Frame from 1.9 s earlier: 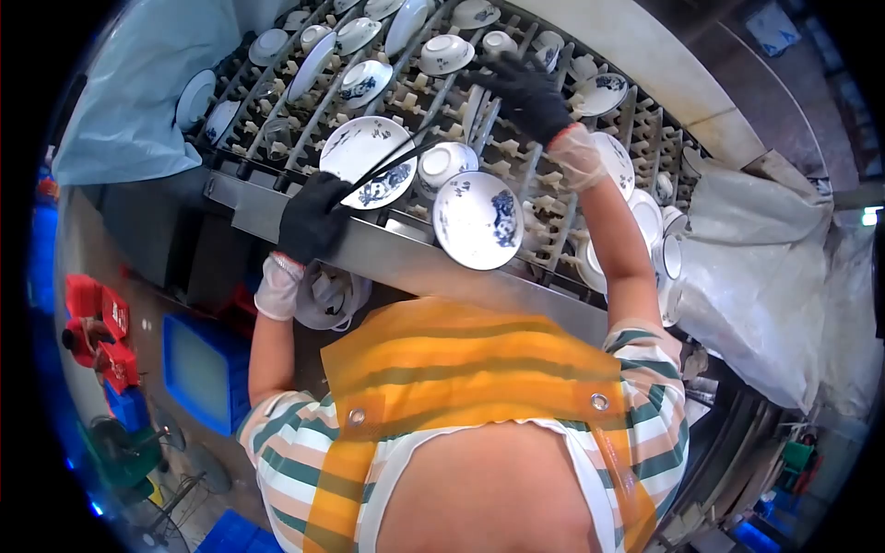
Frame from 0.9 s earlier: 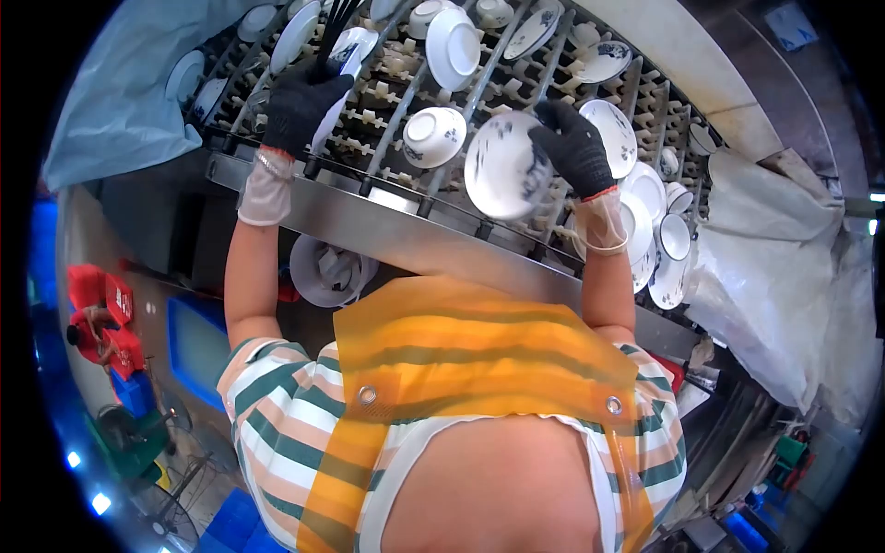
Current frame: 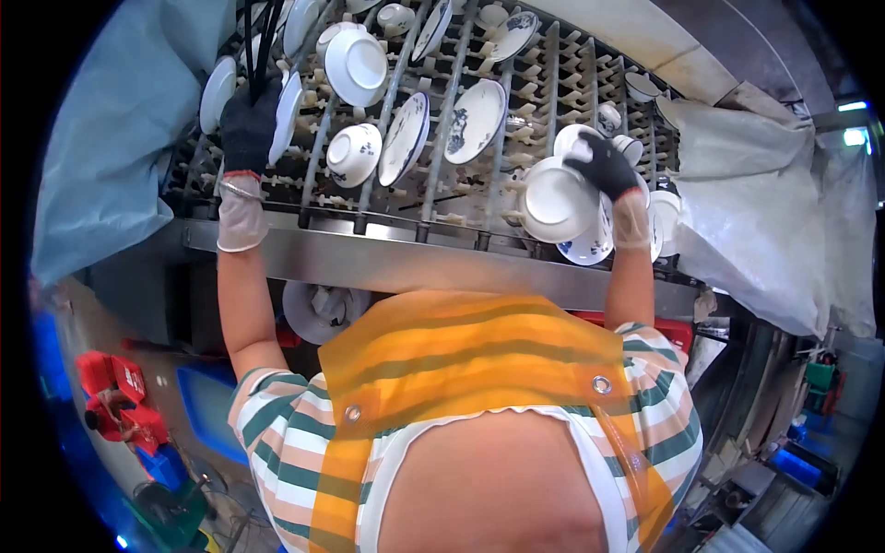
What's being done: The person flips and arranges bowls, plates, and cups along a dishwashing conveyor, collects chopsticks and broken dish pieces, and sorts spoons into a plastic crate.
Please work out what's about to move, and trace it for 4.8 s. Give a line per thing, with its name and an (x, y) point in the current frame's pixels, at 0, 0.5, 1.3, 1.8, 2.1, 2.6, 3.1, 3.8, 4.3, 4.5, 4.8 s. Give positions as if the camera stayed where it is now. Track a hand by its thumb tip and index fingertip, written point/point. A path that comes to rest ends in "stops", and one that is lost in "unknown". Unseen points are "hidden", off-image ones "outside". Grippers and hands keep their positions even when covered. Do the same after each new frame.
bunch of black chopsticks: (260, 48) (386, 24) (321, 141) (329, 157) (337, 166) (354, 169) (379, 173) (532, 126) (296, 347) (275, 364) (245, 365)
white deep plate: (355, 66) (396, 66) stops
white deep plate: (559, 199) (508, 174) (496, 156) stops
blue-patterned plate: (577, 145) (577, 145) (550, 137) stops
blue-patterned deep plate: (588, 235) (588, 235) (588, 235) (582, 222) (571, 223) (571, 192) stops
small patterned cup: hidden (613, 123) (613, 123) (613, 123) (613, 123) (609, 122) (570, 135) stops
small patterned cup: hidden (629, 156) (629, 156) (629, 156) (629, 156) (613, 136) (599, 121) stops
small white bowl: hidden (641, 90) (641, 90) (641, 90) (641, 90) (641, 90) (641, 90) (641, 90) (609, 86) stops
small patterned bowl: hidden (670, 118) (670, 118) (670, 118) (670, 118) (670, 118) (670, 118) (670, 118) (670, 118) (671, 121) (633, 90)
left hand: (276, 80)/(272, 74) (395, 53)/(401, 43) (353, 182)/(358, 164) (363, 198)/(367, 176) (370, 201)/(375, 179) (383, 202)/(388, 183) (406, 205)/(408, 183) (544, 165)/(545, 141) (342, 302)/(336, 282) (334, 344)/(327, 330) (334, 332)/(321, 328)
right hand: (566, 165)/(581, 133) (522, 183)/(498, 179) (573, 128)/(557, 119) (598, 199)/(598, 186) (588, 206)/(586, 184) (604, 146)/(617, 128) (592, 107)/(591, 96) (611, 92)/(621, 67) (650, 84)/(656, 81) (656, 110)/(664, 102) (645, 103)/(647, 96)

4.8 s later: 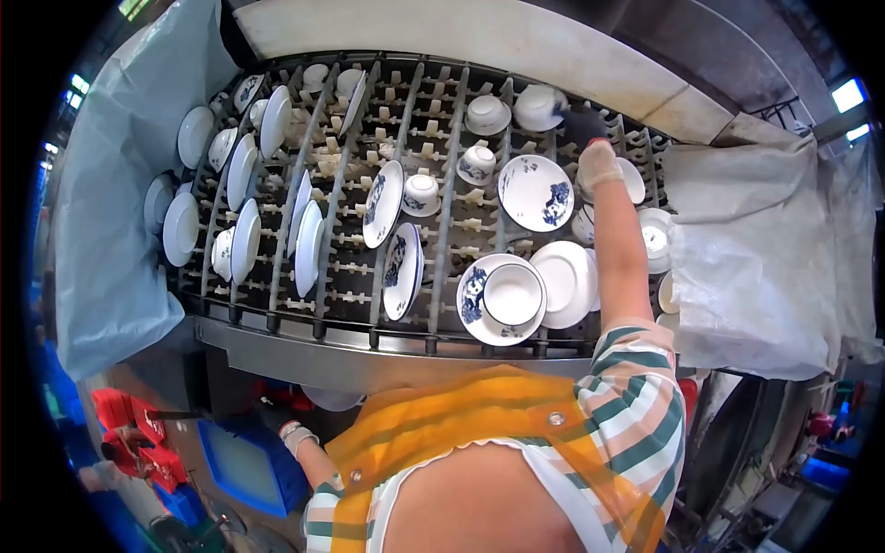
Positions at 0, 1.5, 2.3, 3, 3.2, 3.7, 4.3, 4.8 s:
bunch of black chopsticks: (194, 415) (226, 433) (516, 299) (470, 215) (459, 191) (507, 155) (558, 324) (532, 253)
blue-patterned bowl: (513, 294) (513, 294) (513, 294) (469, 269) (469, 237) (473, 212) stops
blue-patterned deep plate: (498, 301) (498, 301) (498, 301) (498, 301) (498, 301) (498, 301) (498, 293) (524, 278)
blue-patterned plate: (561, 283) (561, 283) (561, 283) (561, 283) (560, 286) (564, 245) (549, 228) (549, 228)
small patterned cup: hidden (593, 225) (593, 225) (570, 187) stops
blue-patterned bowl: hidden (589, 283) (589, 283) (589, 283) (589, 283) (589, 283) (616, 190) (578, 231)
left hand: (264, 395)/(256, 391) (269, 377)/(257, 362) (494, 338)/(497, 319) (463, 281)/(458, 270) (473, 229)/(463, 221) (487, 186)/(477, 182) (534, 340)/(530, 327) (553, 289)/(538, 277)
right hand: (559, 120)/(562, 111) (590, 198)/(608, 168) (655, 131)/(670, 125) (572, 232)/(567, 209) (567, 275)/(566, 230) (577, 244)/(561, 246) (594, 203)/(593, 192) (618, 295)/(613, 275)

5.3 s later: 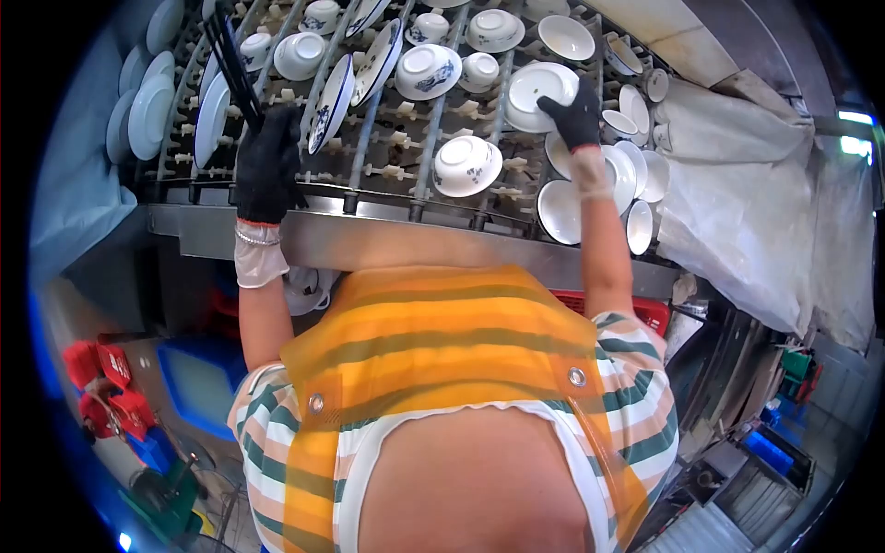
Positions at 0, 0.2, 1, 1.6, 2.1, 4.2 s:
bunch of black chopsticks: (238, 76) (211, 126) (202, 198) (217, 192) (228, 198) (336, 210)
blue-patterned deep plate: (541, 97) (550, 95) (531, 138) stops
small white bowl: (564, 152) (564, 152) (555, 89) (532, 87) stops
small patterned bowl: (566, 37) (566, 37) (566, 37) (562, 43) (582, 71) (582, 71)
stained small bowl: (621, 54) (621, 54) (621, 54) (621, 54) (615, 44) (578, 33)
left hand: (291, 119)/(297, 111) (257, 154)/(269, 148) (239, 218)/(242, 199) (248, 218)/(261, 206) (285, 230)/(258, 199) (360, 232)/(362, 203)
right hand: (546, 102)/(577, 78) (553, 84)/(584, 55) (553, 107)/(547, 83) (571, 48)/(570, 39) (600, 34)/(615, 25) (642, 100)/(636, 89)

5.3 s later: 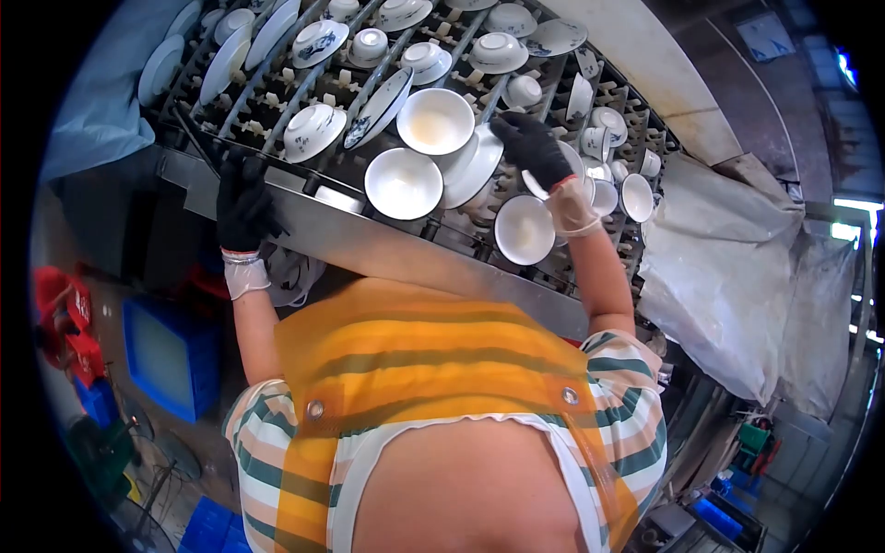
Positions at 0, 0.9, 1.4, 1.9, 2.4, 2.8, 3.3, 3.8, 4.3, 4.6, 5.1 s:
bunch of black chopsticks: (203, 149) (274, 140) (154, 181) (126, 275) (427, 184) (415, 103) (435, 91) (452, 118) (452, 108) (509, 149) (543, 170)
blue-patterned bowl: (436, 120) (412, 118) (438, 108) (431, 117) stops
blue-patterned bowl: (404, 182) (404, 182) (404, 182) (404, 182) (404, 182) (384, 175) (397, 160) (405, 162) (398, 159) (390, 153) (390, 153)
white deep plate: (472, 165) (441, 61) (441, 61) (441, 61) (441, 61) hidden hidden hidden hidden hidden hidden
blue-patterned bowl: (551, 166) (551, 166) (551, 166) (536, 143) (487, 131) stops
small white cup: hidden hidden (459, 172) (459, 172) (459, 172) (521, 146) (527, 140) stops
blue-patterned bowl: (524, 229) (524, 229) (524, 229) (524, 229) (524, 229) (524, 229) (524, 229) (485, 180) (468, 189) stops
blue-patterned deep plate: hidden hidden hidden hidden (579, 209) (579, 209) (579, 209) (579, 209) (572, 208) (543, 215) (534, 214)
left hand: (227, 172)/(242, 152) (293, 190)/(319, 170) (203, 214)/(217, 194) (182, 253)/(171, 236) (366, 201)/(384, 184) (384, 142)/(379, 149) (391, 119)/(392, 107) (419, 139)/(415, 125) (414, 138)/(409, 125) (506, 184)/(505, 181) (508, 200)/(509, 182)
right hand: (493, 129)/(495, 122) (394, 145)/(383, 110) (429, 128)/(439, 114) (514, 172)/(523, 146) (458, 192)/(458, 174) (518, 169)/(532, 147) (547, 152)/(552, 143) (509, 198)/(513, 182) (578, 204)/(606, 179) (554, 247)/(537, 238) (569, 267)/(580, 258)

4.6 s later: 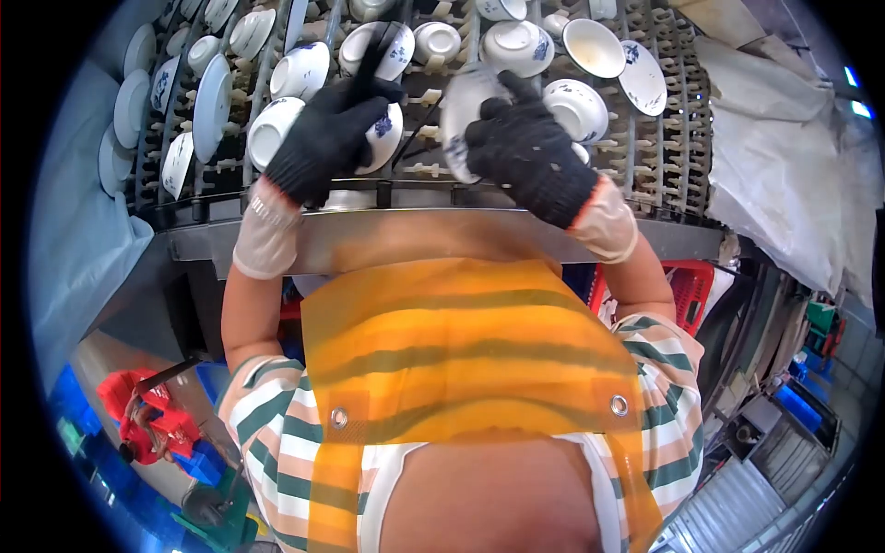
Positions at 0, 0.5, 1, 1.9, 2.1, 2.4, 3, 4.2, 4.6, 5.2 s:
bunch of black chopsticks: (371, 62) (473, 66) (470, 61) outside outside (538, 9) (600, 67) (414, 123) (532, 127) (647, 149)
small white cup: (554, 161) (559, 158) (498, 158) stops
blue-patterned bowl: (574, 111) (574, 111) (577, 114) (571, 145) (571, 145) (577, 147) (621, 160) stops
stained white bowl: (593, 47) (593, 47) (593, 47) (597, 51) (627, 94) (615, 103) stops
blue-rimmed cup: hidden outside outside outside outside outside (527, 102) (507, 112) stops
small white cup: hidden hidden hidden (579, 99) (579, 99) (579, 99) (561, 125) stops
blue-patterned plate: (642, 77) (642, 77) (642, 77) (642, 77) (642, 77) (642, 77) (642, 77) (632, 51) stops
small white cup: hidden hidden hidden (606, 3) (606, 3) (606, 3) (606, 3) (606, 3) outside (567, 1)
left hand: (384, 107)/(393, 101) (441, 118)/(438, 97) (433, 111)/(437, 92) outside outside (511, 15)/(530, 3) (567, 84)/(552, 80) (414, 116)/(430, 91) (572, 167)/(570, 150) (662, 204)/(652, 197)
right hand: (502, 158)/(475, 154) (549, 175)/(562, 158) (601, 110)/(601, 96) (612, 69)/(612, 62) (657, 96)/(674, 85) (600, 160)/(599, 123) (573, 127)/(580, 99) outside/(651, 3) (583, 7)/outside (701, 99)/(714, 91)

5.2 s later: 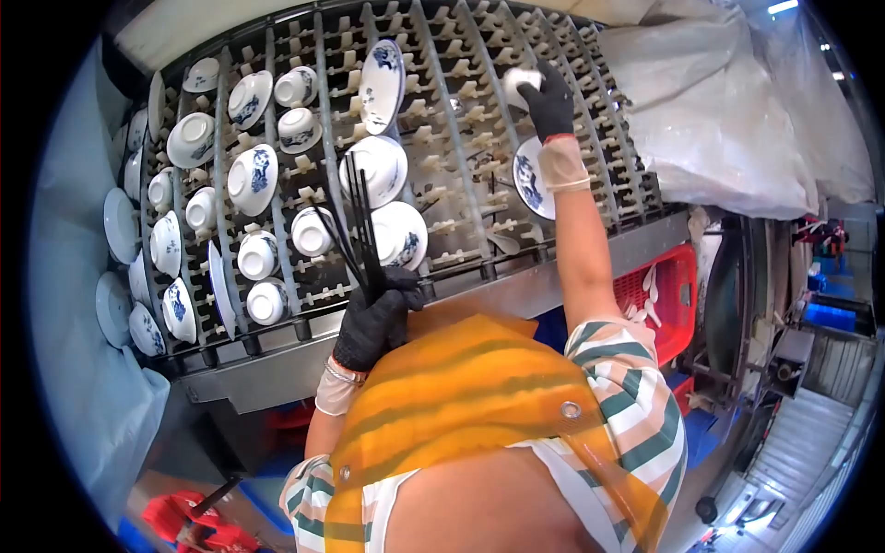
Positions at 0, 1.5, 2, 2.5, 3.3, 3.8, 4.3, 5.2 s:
bunch of black chopsticks: (362, 235) (268, 298) (265, 491) (293, 493) (409, 304) (420, 283) (442, 277) (481, 252)
small patterned cup: (521, 87) (466, 85) stops
tan scrap: hidden (344, 307) (322, 433) hidden hidden hidden hidden hidden
small patterned cup: hidden (618, 68) (618, 68) (618, 68) (618, 68) (576, 44) (525, 98) (525, 98)
blue-patterned plate: hidden hidden hidden hidden (625, 159) (625, 159) (621, 163) (620, 136)
left hand: (399, 297)/(409, 282) (343, 327)/(343, 305) (324, 431)/(311, 423) (323, 453)/(319, 442) (406, 306)/(430, 308) (428, 292)/(458, 299) (459, 281)/(479, 293) (495, 259)/(518, 268)
right hand: (519, 87)/(536, 66) (619, 141)/(628, 125) (614, 174)/(631, 142) (633, 162)/(633, 150) (606, 66)/(609, 55) (588, 41)/(583, 36) (607, 125)/(603, 115) (607, 36)/(622, 32)

